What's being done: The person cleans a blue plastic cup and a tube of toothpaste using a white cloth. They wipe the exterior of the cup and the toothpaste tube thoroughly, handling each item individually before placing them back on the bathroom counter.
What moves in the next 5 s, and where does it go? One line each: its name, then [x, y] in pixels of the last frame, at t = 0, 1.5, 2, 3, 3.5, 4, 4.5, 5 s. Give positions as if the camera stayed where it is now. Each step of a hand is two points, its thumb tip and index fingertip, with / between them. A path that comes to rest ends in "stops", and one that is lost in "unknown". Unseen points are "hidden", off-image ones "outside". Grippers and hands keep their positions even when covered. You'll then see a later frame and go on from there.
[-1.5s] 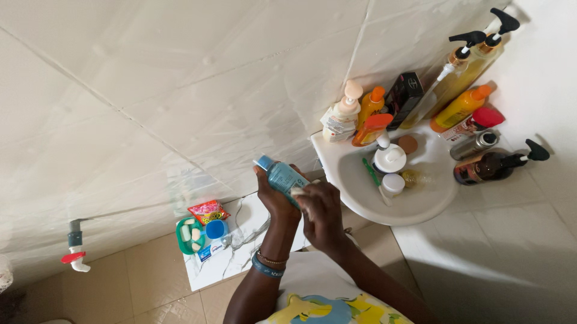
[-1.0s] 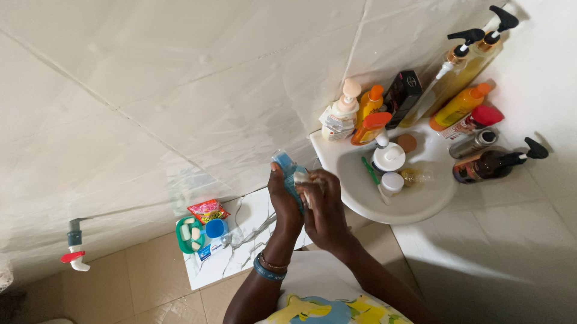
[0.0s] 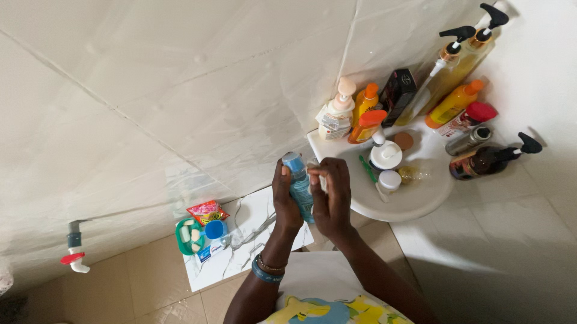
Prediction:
blue mouthwash bottle: [300, 187] [293, 182] [301, 187] [305, 192] [296, 184] [290, 183] [285, 184] [281, 183]
white cloth: [316, 175] [320, 186] [323, 184] [322, 182] [307, 199] stops
left hand: [283, 167]/[301, 163] [268, 165]/[283, 170] [283, 164]/[295, 166] [290, 165]/[299, 153] [277, 164]/[287, 149] [267, 160]/[280, 146] [260, 164]/[270, 150] [252, 166]/[265, 152]
right hand: [313, 178]/[312, 172] [313, 195]/[315, 186] [314, 184]/[322, 166] [317, 175]/[313, 170] [301, 201]/[299, 190] [301, 203]/[297, 192] [301, 201]/[299, 195] [302, 200]/[298, 190]

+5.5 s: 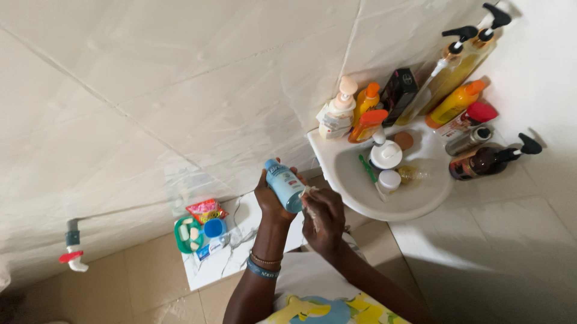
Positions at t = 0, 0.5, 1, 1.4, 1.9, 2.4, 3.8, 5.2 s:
blue mouthwash bottle: [284, 184] [285, 182] [285, 183] [284, 182] [283, 181] [283, 179] [301, 183] [302, 186]
white cloth: [309, 200] [301, 193] [294, 202] [292, 198] [287, 202] [283, 201] [320, 180] [314, 181]
left hand: [265, 170]/[279, 159] [268, 169]/[280, 161] [271, 171]/[282, 164] [270, 171]/[280, 164] [270, 171]/[279, 165] [261, 172]/[277, 165] [279, 160]/[291, 145] [288, 164]/[295, 153]
right hand: [306, 204]/[303, 194] [303, 209]/[296, 195] [297, 211]/[290, 198] [298, 208]/[290, 193] [292, 211]/[285, 200] [290, 214]/[279, 201] [314, 179]/[315, 173] [312, 186]/[311, 177]

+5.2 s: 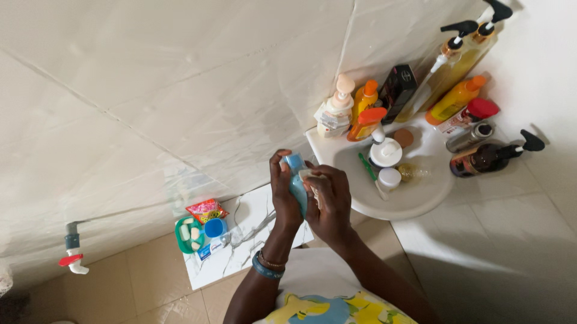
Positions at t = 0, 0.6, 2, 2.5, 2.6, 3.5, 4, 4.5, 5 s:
blue mouthwash bottle: [298, 184] [297, 186] [295, 176] [298, 181] [294, 181] [301, 181] [296, 179] [282, 178] [270, 176]
white cloth: [309, 180] [314, 181] [334, 190] [313, 183] [312, 181] [315, 187] [309, 193] [297, 200] [285, 199]
left hand: [283, 163]/[290, 152] [265, 163]/[282, 153] [271, 160]/[289, 151] [275, 163]/[294, 154] [272, 163]/[292, 155] [288, 163]/[301, 152] [282, 164]/[294, 155] [264, 164]/[279, 160] [249, 167]/[267, 162]
right hand: [307, 185]/[306, 176] [308, 184]/[308, 175] [318, 193]/[330, 174] [313, 176]/[307, 164] [306, 187]/[306, 172] [307, 186]/[307, 176] [298, 195]/[300, 187] [291, 205]/[292, 196] [281, 201]/[280, 192]

